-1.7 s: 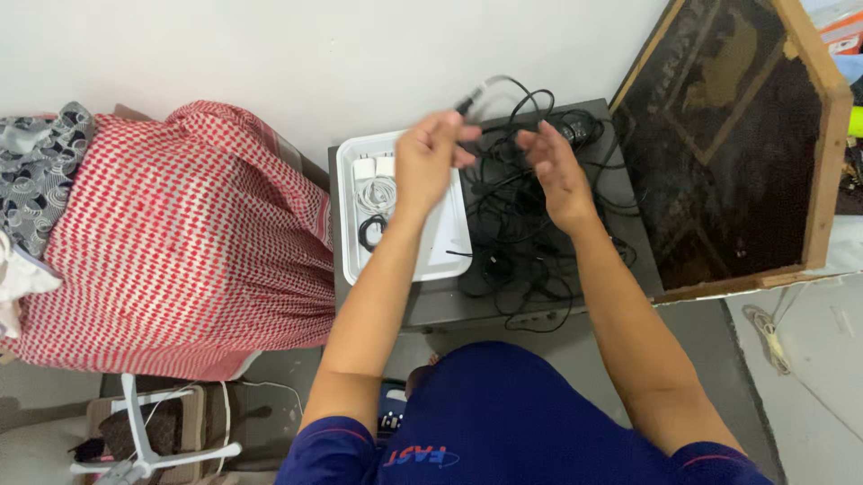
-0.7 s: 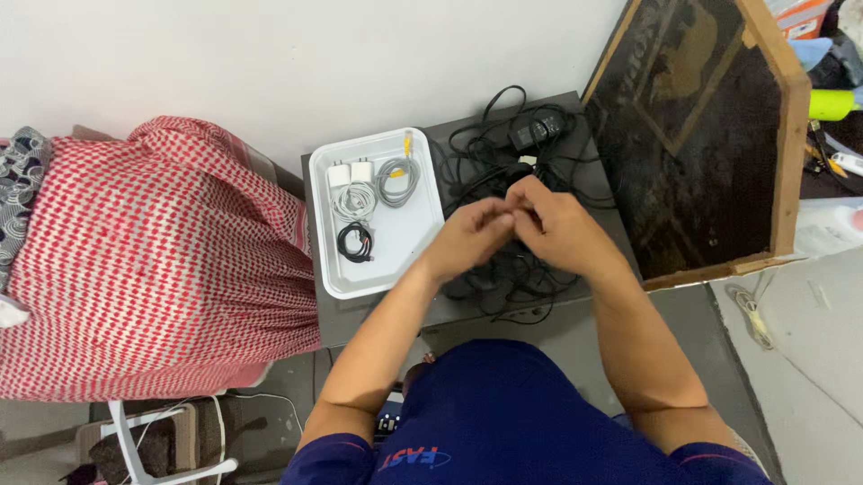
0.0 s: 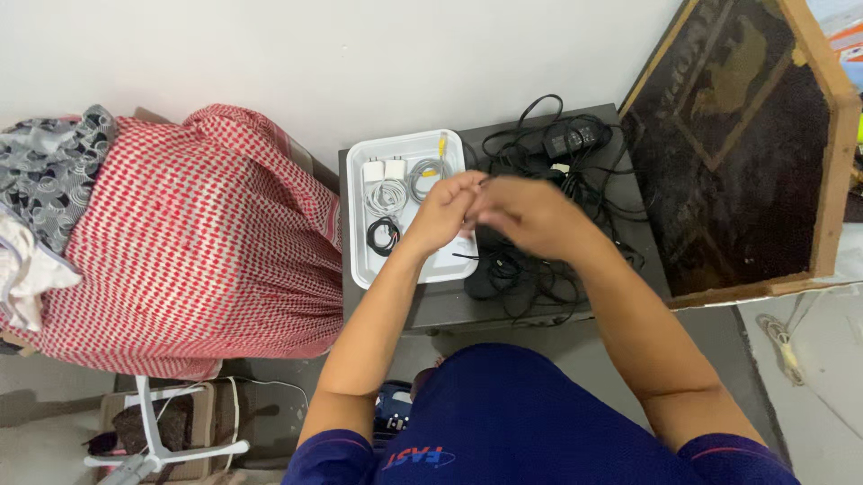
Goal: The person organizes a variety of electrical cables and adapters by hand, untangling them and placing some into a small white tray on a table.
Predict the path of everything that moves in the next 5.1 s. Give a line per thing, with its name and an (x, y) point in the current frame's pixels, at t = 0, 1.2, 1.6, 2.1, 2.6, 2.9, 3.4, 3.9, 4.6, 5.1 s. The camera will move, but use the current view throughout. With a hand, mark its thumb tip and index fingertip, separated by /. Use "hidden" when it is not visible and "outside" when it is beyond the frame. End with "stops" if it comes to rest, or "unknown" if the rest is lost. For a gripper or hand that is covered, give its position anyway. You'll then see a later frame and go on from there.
left hand: (473, 192)/(491, 185) (442, 182)/(467, 197) (469, 201)/(480, 188) (459, 187)/(469, 208) (442, 161)/(453, 192) (450, 166)/(456, 196) (471, 192)/(473, 223) (437, 173)/(465, 153) (428, 164)/(453, 138) (473, 194)/(492, 214)
right hand: (482, 221)/(478, 215) (491, 166)/(487, 161) (485, 214)/(481, 206) (488, 204)/(481, 197) (475, 240)/(469, 238) (477, 245)/(473, 242) (504, 208)/(488, 192) (487, 239)/(483, 228) (483, 202)/(479, 195) (527, 168)/(531, 162)

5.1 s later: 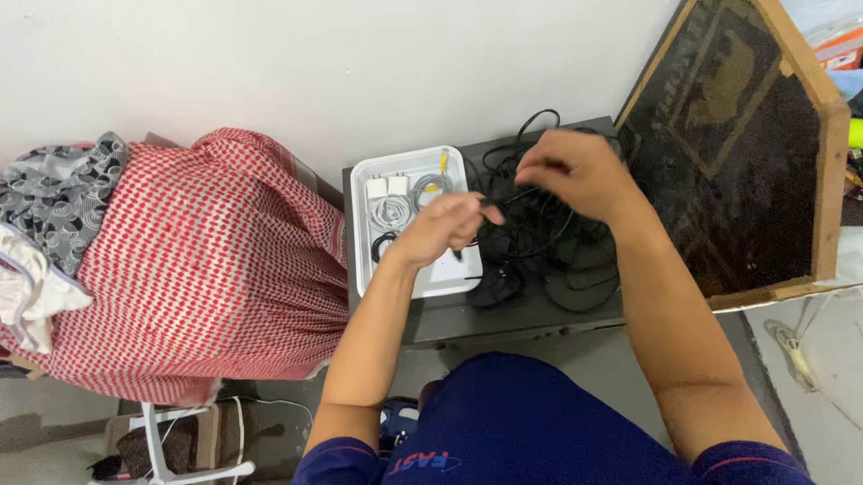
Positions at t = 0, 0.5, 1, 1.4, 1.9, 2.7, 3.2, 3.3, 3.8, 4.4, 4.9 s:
black wired mouse: (495, 286) (509, 288) (515, 280) (525, 257) (501, 256) (524, 246) (542, 260) (550, 257) (558, 240) (563, 249) (533, 249)
left hand: (473, 202)/(491, 221) (482, 179)/(484, 141) (499, 195)/(488, 218) (434, 160)/(455, 180) (416, 150)/(441, 159) (493, 206)/(499, 230) (487, 189)/(487, 222) (488, 184)/(487, 214) (465, 221)/(470, 217) (472, 206)/(473, 205) (484, 207)/(483, 198)
right hand: (525, 177)/(528, 171) (488, 241)/(483, 231) (505, 207)/(511, 194) (508, 199)/(503, 202) (488, 234)/(491, 227) (503, 223)/(511, 182) (496, 206)/(486, 198) (501, 199)/(495, 201) (527, 171)/(522, 186) (521, 185)/(518, 199) (501, 181)/(501, 185)

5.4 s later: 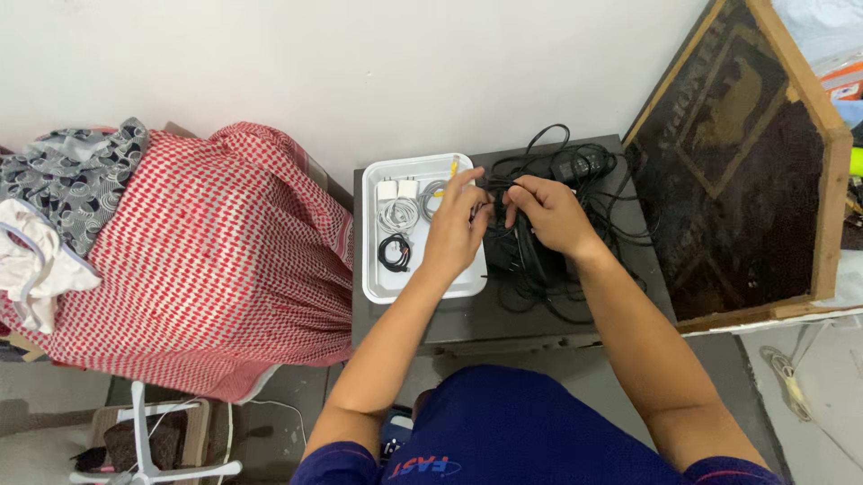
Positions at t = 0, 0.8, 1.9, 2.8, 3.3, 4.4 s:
black wired mouse: (539, 256) (500, 241) (436, 223) (434, 239) (446, 231) (455, 239)
left hand: (485, 212)/(485, 202) (467, 208)/(469, 196) (422, 235)/(423, 238) (429, 240)/(421, 229) (446, 243)/(433, 215) (448, 240)/(435, 219)
right hand: (510, 188)/(504, 203) (505, 185)/(500, 188) (445, 240)/(444, 192) (432, 260)/(433, 218) (443, 242)/(456, 235) (479, 230)/(476, 225)

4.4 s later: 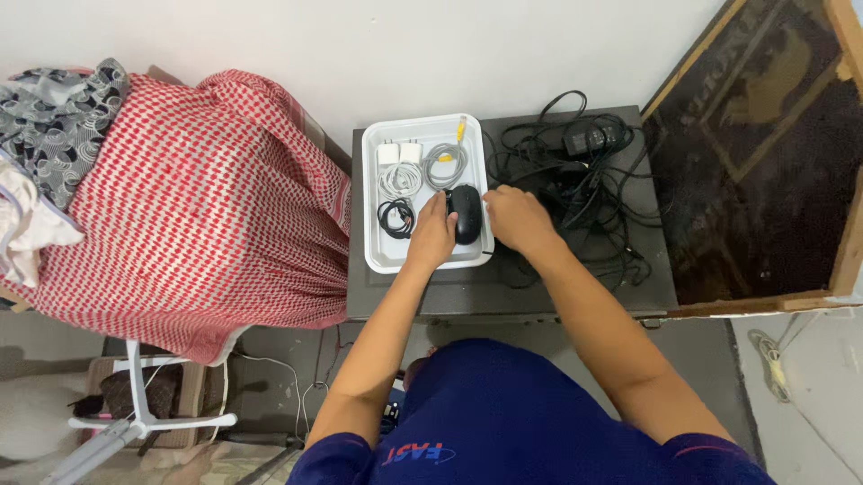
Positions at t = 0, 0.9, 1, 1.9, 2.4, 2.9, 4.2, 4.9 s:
black wired mouse: (465, 214) (494, 215) stops
black plug adapter with thin cord: hidden hidden hidden (527, 230) (531, 213) (551, 198) (567, 204) (523, 239)
tangle of black cables: (572, 193) (572, 193) (572, 193) (575, 193) (581, 188) (597, 194) (580, 186) (581, 192)
left hand: (454, 215)/(441, 192) (518, 222)/(502, 222) (488, 183)/(490, 185) (518, 245)/(511, 211) (522, 196)/(514, 162) (547, 178)/(536, 139) (519, 34)/(554, 35) (498, 76)/(511, 64)
right hand: (488, 206)/(485, 200) (625, 160)/(618, 152) (638, 169)/(630, 158) (523, 245)/(527, 214) (549, 210)/(550, 182) (538, 207)/(550, 160) (534, 223)/(589, 148) (647, 53)/(608, 55)

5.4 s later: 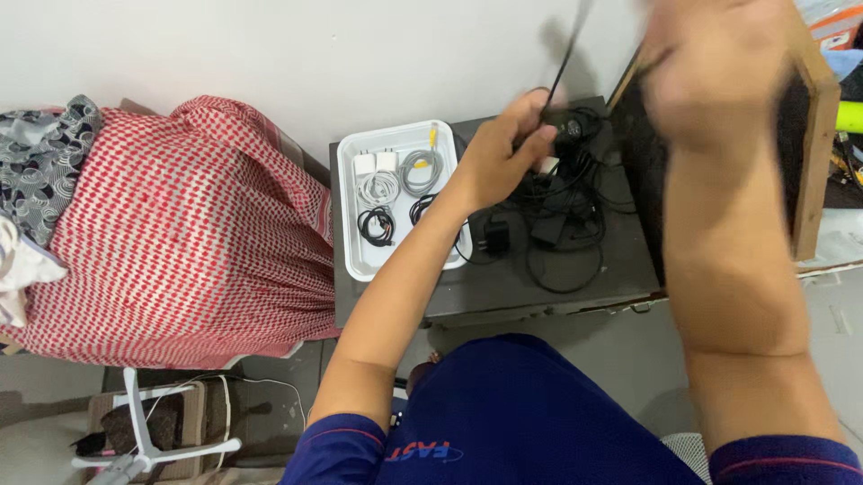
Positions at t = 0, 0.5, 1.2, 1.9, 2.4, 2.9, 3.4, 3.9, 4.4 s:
black plug adapter with thin cord: (495, 237) (496, 232) (513, 227) (512, 207) (558, 211) (539, 190) (562, 161) (580, 178) (682, 107)
left hand: (548, 131)/(552, 105) (507, 113)/(532, 123) (538, 82)/(529, 24) (507, 172)/(507, 174) (558, 227)/(565, 190) (535, 183)/(527, 181) (514, 168)/(520, 166) (477, 134)/(478, 131) (509, 164)/(511, 147)

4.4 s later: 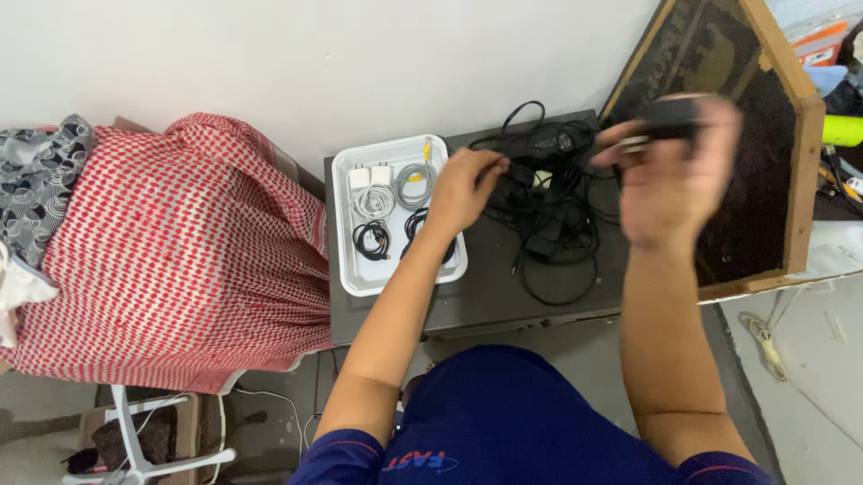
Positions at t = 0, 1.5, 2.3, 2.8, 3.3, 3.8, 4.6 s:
black plug adapter with thin cord: (669, 120) (806, 105) (592, 138) (514, 165) (517, 164) (618, 126) (668, 131)
left hand: (501, 173)/(502, 156) (460, 187)/(459, 176) (479, 135)/(516, 133) (494, 118)/(508, 76) (481, 139)/(496, 104) (463, 173)/(468, 170) (459, 115)/(484, 128)
right hand: (666, 145)/(680, 115) (825, 111)/(820, 64) (553, 146)/(569, 126) (490, 170)/(496, 145) (489, 167)/(499, 152) (592, 122)/(601, 106) (624, 130)/(658, 107)

